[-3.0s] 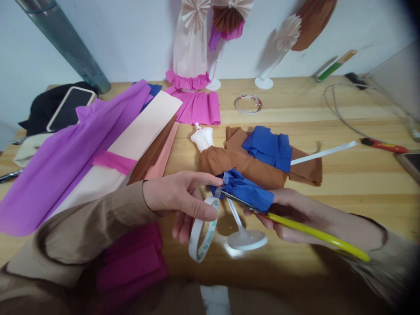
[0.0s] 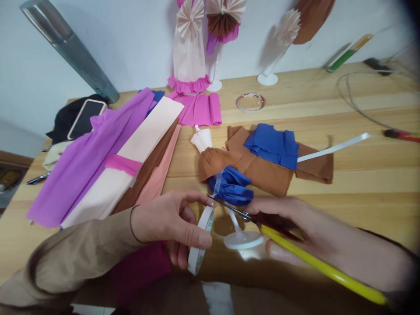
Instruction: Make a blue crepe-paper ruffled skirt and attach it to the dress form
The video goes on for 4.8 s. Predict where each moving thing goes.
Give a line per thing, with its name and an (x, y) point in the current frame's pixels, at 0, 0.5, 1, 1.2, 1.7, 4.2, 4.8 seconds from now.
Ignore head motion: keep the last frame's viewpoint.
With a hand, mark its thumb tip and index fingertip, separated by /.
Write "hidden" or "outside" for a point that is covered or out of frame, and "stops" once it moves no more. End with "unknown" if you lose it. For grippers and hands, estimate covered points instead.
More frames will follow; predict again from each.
scissors with red and yellow handles: hidden (269, 221) (266, 221) (268, 219) (276, 228) hidden (299, 178)
white tape roll: (201, 240) (202, 244) (204, 248) (203, 247) (200, 246) hidden (145, 208)
left hand: (219, 246)/(215, 211) (222, 256)/(215, 215) (222, 275)/(214, 214) (222, 275)/(214, 215) (219, 275)/(213, 218) (176, 197)/(180, 195) (138, 188)/(151, 180)

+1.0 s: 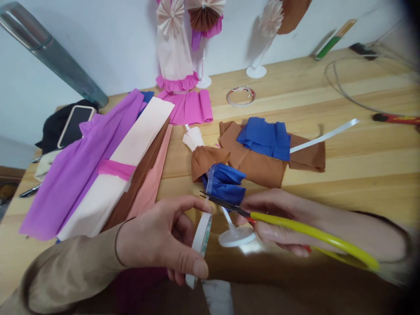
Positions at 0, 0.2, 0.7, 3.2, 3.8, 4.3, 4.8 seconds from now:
scissors with red and yellow handles: (256, 218) (256, 216) (264, 225) hidden (290, 170) (312, 174) (312, 174)
white tape roll: (199, 249) (198, 249) (195, 248) hidden (133, 216) (136, 222) (163, 224)
left hand: (215, 277)/(210, 213) (214, 277)/(210, 214) (212, 276)/(209, 217) (172, 199)/(176, 196) (129, 194)/(139, 185) (161, 173)/(149, 161) (181, 187)/(173, 165)
right hand: (249, 227)/(246, 232) (255, 226)/(251, 231) (274, 233)/(249, 236) unknown

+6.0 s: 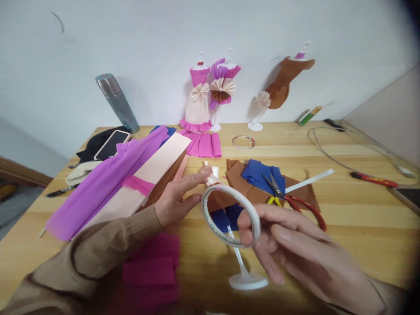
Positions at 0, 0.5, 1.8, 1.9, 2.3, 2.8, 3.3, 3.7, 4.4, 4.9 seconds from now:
white tape roll: (231, 216) (282, 191) (281, 166) stops
white dress form with brown paper skirt: (220, 200) (220, 200) (228, 195) (228, 196) (225, 196) (221, 193) (219, 191) (220, 191) (228, 186) (228, 178)
blue crepe-paper ruffled skirt: (226, 218) (226, 218) (242, 215) (240, 215) (241, 218) (240, 215) (237, 214) (228, 216) (225, 211) (229, 207)
left hand: (202, 195)/(213, 173) (198, 193)/(202, 181) (248, 243)/(247, 243) (249, 254)/(255, 248) (251, 256)/(243, 245) (231, 245)/(231, 240) (223, 241)/(224, 239) (218, 237)/(219, 237) (222, 226)/(221, 232) (216, 205)/(225, 203)
right hand: (266, 227)/(241, 222) (319, 214)/(302, 216) (248, 208)/(252, 206) (249, 209)/(251, 203) (251, 210)/(255, 209) (253, 206)/(249, 194) (252, 206)/(248, 198) (242, 222)/(237, 209) (243, 213)/(237, 205) (252, 218)/(243, 198)

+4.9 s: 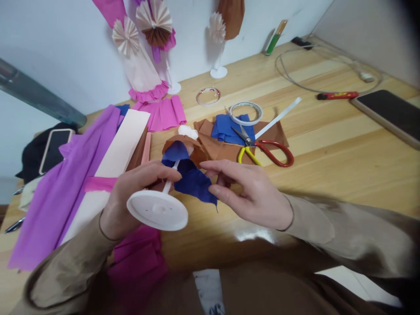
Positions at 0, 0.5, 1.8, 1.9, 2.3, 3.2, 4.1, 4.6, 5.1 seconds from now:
white dress form with brown paper skirt: (182, 150) (175, 144) (172, 153) (173, 156) (171, 166) (168, 163) (169, 168) (171, 164) (172, 164)
blue crepe-paper ruffled skirt: (194, 179) (182, 171) (183, 181) (184, 183) (180, 188) (175, 179) (176, 186) (177, 181) (187, 177)
left hand: (172, 186)/(179, 181) (159, 170)/(165, 165) (153, 189)/(163, 190) (155, 198)/(166, 197) (153, 207)/(169, 207) (179, 191)/(172, 188) (179, 178)/(181, 186) (179, 176)/(183, 179) (189, 186)/(181, 170)
right hand: (212, 185)/(199, 167) (212, 172)/(189, 167) (203, 173)/(195, 176) (201, 174)/(194, 178) (196, 176)/(189, 178) (182, 164)/(177, 165) (184, 180)/(167, 161) (190, 174)/(190, 165) (190, 168)/(190, 170)

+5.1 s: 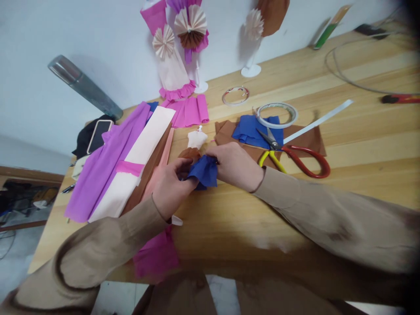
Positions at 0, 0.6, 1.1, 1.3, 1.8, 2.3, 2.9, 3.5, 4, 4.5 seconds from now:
white dress form with brown paper skirt: (190, 157) (189, 153) (190, 153) (190, 153) (191, 152) (192, 151) (185, 148) (189, 153) stops
blue crepe-paper ruffled skirt: (203, 171) (186, 163) (187, 163) (187, 163) (186, 164) (197, 162) (195, 162) (180, 163) stops
left hand: (203, 178)/(198, 163) (193, 160)/(189, 161) (195, 161)/(191, 161) (194, 162)/(189, 163) (192, 160)/(186, 162) (204, 167)/(200, 158) (194, 166)/(197, 159) (184, 155)/(182, 152) (185, 159)/(186, 155) (180, 155)/(182, 151)
right hand: (207, 162)/(207, 165) (209, 153)/(210, 161) (208, 164)/(205, 167) (211, 164)/(208, 165) (204, 163)/(207, 164) (204, 157)/(207, 165) (205, 153)/(205, 159) (198, 158)/(204, 165) (197, 163)/(194, 157) (193, 162)/(197, 163)

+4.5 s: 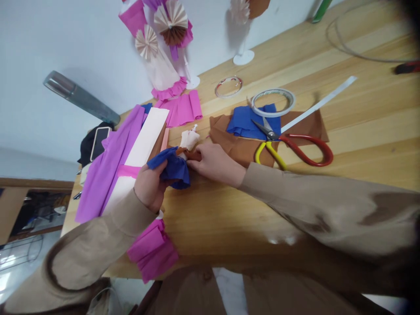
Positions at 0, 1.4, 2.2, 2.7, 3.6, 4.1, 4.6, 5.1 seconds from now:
blue crepe-paper ruffled skirt: (172, 167) (180, 167) (184, 166) (177, 166) (175, 167) (175, 163) stops
left hand: (172, 157)/(173, 152) (177, 157)/(182, 151) (196, 167)/(189, 159) (182, 154)/(184, 152) (175, 153)/(178, 151) (177, 156)/(181, 148) (171, 158)/(181, 148) (167, 152)/(178, 145)
right hand: (187, 161)/(192, 162) (194, 164)/(196, 171) (193, 159)/(196, 163) (193, 156)/(196, 160) (192, 160)/(197, 164) stops

